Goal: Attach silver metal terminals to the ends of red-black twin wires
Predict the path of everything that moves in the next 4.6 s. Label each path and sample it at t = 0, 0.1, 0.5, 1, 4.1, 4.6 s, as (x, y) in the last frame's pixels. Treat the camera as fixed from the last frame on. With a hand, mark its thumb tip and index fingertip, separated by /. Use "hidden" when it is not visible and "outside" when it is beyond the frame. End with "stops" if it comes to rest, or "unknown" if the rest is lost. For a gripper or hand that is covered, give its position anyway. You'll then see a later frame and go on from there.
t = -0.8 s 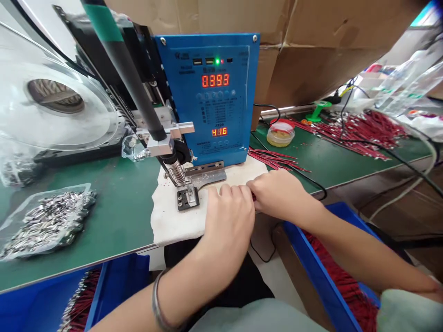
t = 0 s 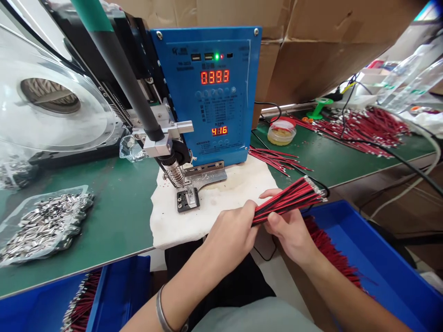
large bundle of red-black twin wires: (278, 205) (280, 208) (274, 219) (272, 215) (247, 170) (247, 172)
small bunch of red-black twin wires: hidden hidden hidden hidden (336, 267) (282, 179)
left hand: (247, 221)/(254, 224) (248, 223)/(255, 224) (242, 221)/(247, 223) (237, 217)/(244, 220) (264, 161)/(253, 188) (274, 163)/(258, 186)
right hand: (267, 213)/(262, 199) (274, 216)/(268, 201) (270, 201)/(265, 218) (268, 200)/(259, 220) (316, 254)/(313, 255) (279, 191)/(274, 197)

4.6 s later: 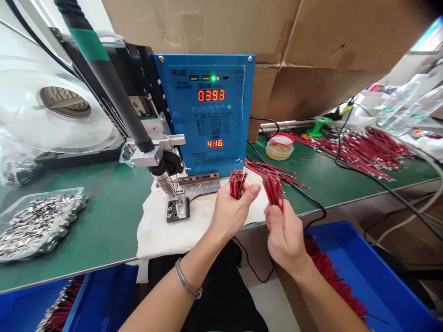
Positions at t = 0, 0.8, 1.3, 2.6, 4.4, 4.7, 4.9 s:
large bundle of red-black twin wires: (237, 186) (221, 179) (228, 175) (273, 179) (259, 175) (257, 179) (235, 171)
left hand: (262, 181)/(247, 202) (234, 171)/(240, 178) (246, 163)/(241, 190) (275, 193)/(271, 188) (248, 148)/(265, 182) (259, 150)/(275, 187) (249, 149)/(253, 187)
right hand: (270, 208)/(266, 214) (234, 193)/(226, 184) (245, 199)/(239, 194) (259, 160)/(263, 192) (288, 196)/(272, 220) unknown

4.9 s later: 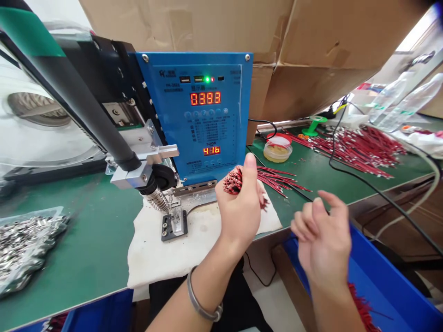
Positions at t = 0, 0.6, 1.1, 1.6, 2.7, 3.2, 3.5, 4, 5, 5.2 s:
large bundle of red-black twin wires: (237, 183) (254, 186) (256, 186) (259, 184) (262, 186) (263, 187) (262, 189) (260, 191) (253, 193) (256, 193)
single red-black twin wire: hidden hidden hidden hidden (264, 199) (284, 187) (293, 180) (431, 190) hidden hidden
left hand: (252, 157)/(259, 200) (270, 174)/(264, 201) (278, 174)/(269, 200) (283, 173)/(272, 197) (274, 194)/(272, 198) (289, 183)/(278, 190) (280, 176)/(268, 198) (281, 178)/(262, 206) (274, 180)/(262, 204) (280, 182)/(264, 208)
right hand: (316, 198)/(308, 196) (264, 191)/(253, 186) (265, 199)/(259, 194) (267, 203)/(261, 189) (271, 199)/(271, 201) (307, 177)/(313, 179) (324, 169)/(332, 141) (338, 219)/(313, 194) (266, 208)/(263, 211) (280, 191)/(277, 188)

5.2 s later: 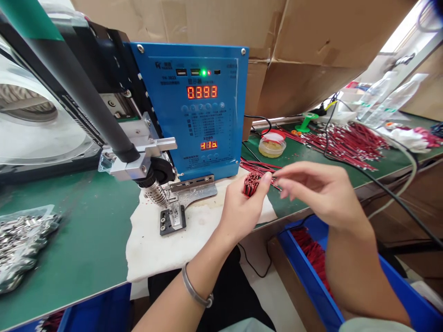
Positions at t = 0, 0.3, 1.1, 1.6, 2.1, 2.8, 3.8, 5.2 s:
left hand: (275, 174)/(260, 200) (276, 177)/(261, 201) (271, 179)/(260, 199) (271, 180)/(260, 200) (273, 178)/(265, 200) (270, 181)/(267, 198) (269, 182)/(266, 200) (245, 139)/(245, 196)
right hand: (275, 183)/(272, 180) (262, 174)/(259, 173) (256, 178)/(254, 172) (253, 176)/(254, 172) (253, 172)/(253, 175) (251, 175)/(254, 176) (253, 168)/(254, 174) (285, 248)/(264, 264)

